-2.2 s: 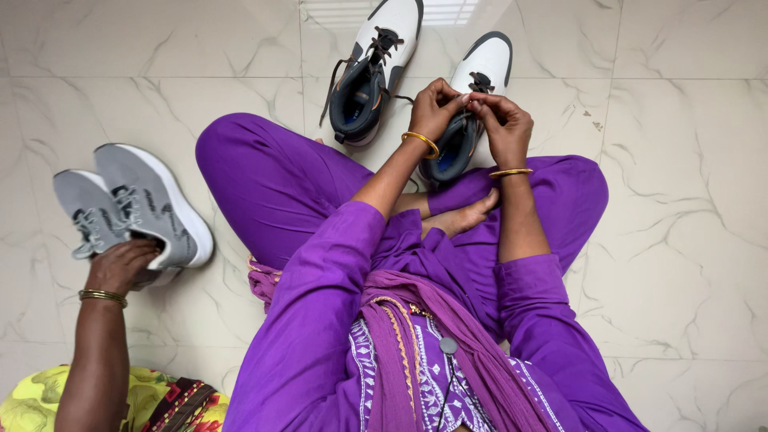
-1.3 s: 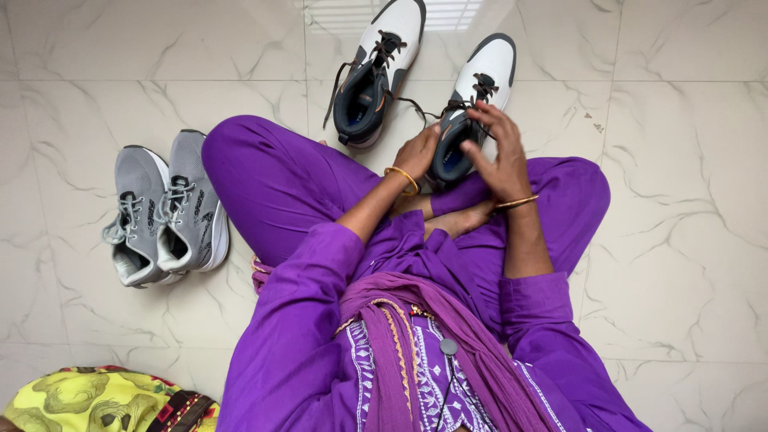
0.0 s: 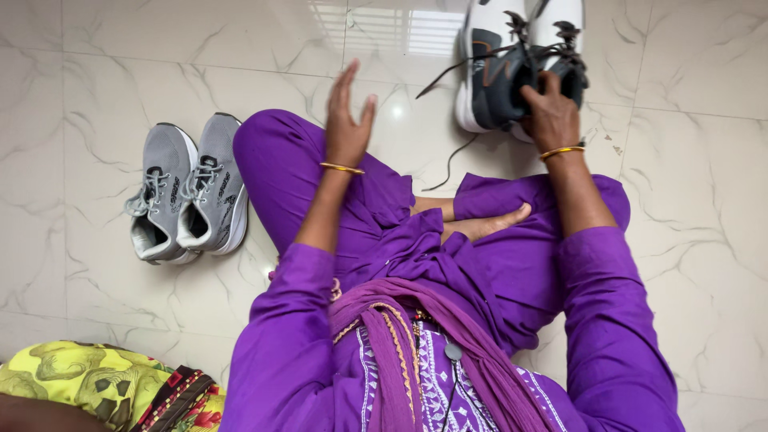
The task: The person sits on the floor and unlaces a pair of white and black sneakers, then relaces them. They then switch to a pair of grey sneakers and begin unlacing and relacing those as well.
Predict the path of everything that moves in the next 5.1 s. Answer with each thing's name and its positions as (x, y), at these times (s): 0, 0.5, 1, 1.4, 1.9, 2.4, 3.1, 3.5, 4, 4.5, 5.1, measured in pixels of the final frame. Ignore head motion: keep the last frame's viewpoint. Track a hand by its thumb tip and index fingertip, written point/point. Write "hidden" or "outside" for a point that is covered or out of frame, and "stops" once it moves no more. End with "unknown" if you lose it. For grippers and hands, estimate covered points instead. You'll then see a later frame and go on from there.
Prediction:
white and black sneaker: (493, 62) (748, 190) (752, 420) (736, 404) hidden hidden hidden hidden hidden hidden hidden
white and black sneaker: (557, 58) (733, 257) outside outside hidden hidden hidden hidden hidden hidden hidden
grey sneaker (left shoe): (162, 194) (162, 194) (162, 194) (210, 185) (260, 41) (471, 7) (516, 99) (520, 87) (525, 74) stops
grey sneaker (right shoe): (215, 187) (215, 187) (215, 187) (262, 185) (320, 53) (505, 51) (540, 98) (534, 109) (549, 108) (548, 105) (553, 102)
left hand: (372, 99)/(352, 63) (201, 211)/(168, 208) (199, 219)/(166, 219) (250, 243)/(196, 215) (277, 128)/(245, 77) (438, 103)/(435, 47) (495, 186)/(514, 140) (466, 168)/(482, 139) (499, 136)/(506, 115) (515, 132)/(508, 129) (531, 204)/(518, 192)
right hand: (529, 117)/(526, 95) (738, 243)/(746, 225) (735, 284)/(755, 275) (704, 280)/(721, 275) (642, 183)/(638, 172) (604, 156)/(604, 151) (541, 153)/(548, 123) (533, 157)/(537, 133) (525, 139)/(529, 122) (528, 134)/(529, 125) (519, 140)/(528, 124)

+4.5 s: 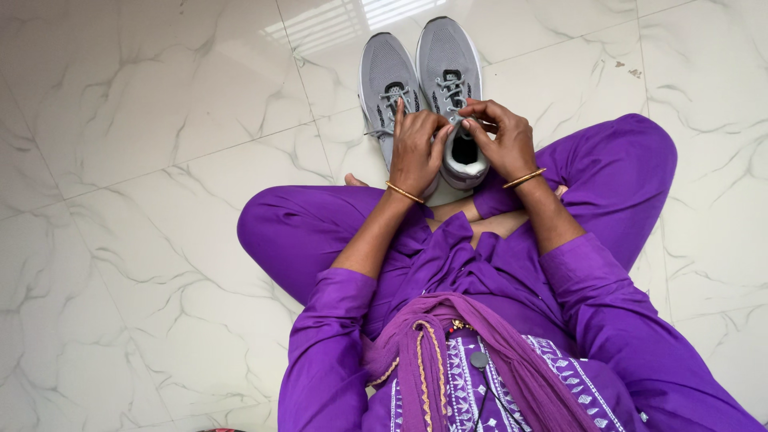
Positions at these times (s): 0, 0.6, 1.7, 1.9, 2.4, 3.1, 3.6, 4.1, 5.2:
grey sneaker (right shoe): (454, 101) (450, 101) (448, 109) (446, 109) (448, 109) (440, 110) stops
left hand: (448, 129)/(442, 128) (484, 201)/(469, 192) (456, 133)/(445, 128) (461, 133)/(445, 133) (469, 142)/(446, 136) (422, 118)/(447, 129) (325, 92)/(329, 74) (448, 145)/(447, 122) (447, 139)/(439, 132)
right hand: (466, 122)/(464, 112) (458, 133)/(459, 114) (482, 123)/(467, 111) (468, 133)/(457, 124) (466, 133)/(466, 127) (465, 120)/(465, 116) (471, 106)/(475, 98) (466, 146)/(469, 135) (492, 115)/(489, 85)

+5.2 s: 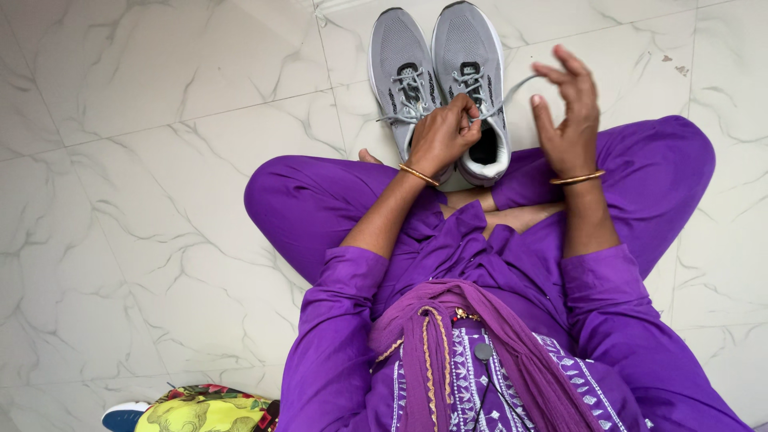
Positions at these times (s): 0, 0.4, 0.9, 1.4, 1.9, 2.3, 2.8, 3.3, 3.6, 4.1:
left hand: (478, 123)/(470, 114) (475, 120)/(467, 111) (459, 108)/(451, 100) (380, 73)/(392, 65) (479, 118)/(477, 82) (471, 119)/(479, 83) (473, 113)/(477, 91) (474, 119)/(481, 91) stops
right hand: (533, 103)/(536, 69) (490, 124)/(490, 114) (558, 113)/(589, 117) (493, 115)/(506, 83) (501, 114)/(487, 89) (502, 118)/(490, 104) (492, 132)/(491, 112) (493, 127)/(491, 120) (489, 126)/(487, 113) (498, 119)/(499, 115)

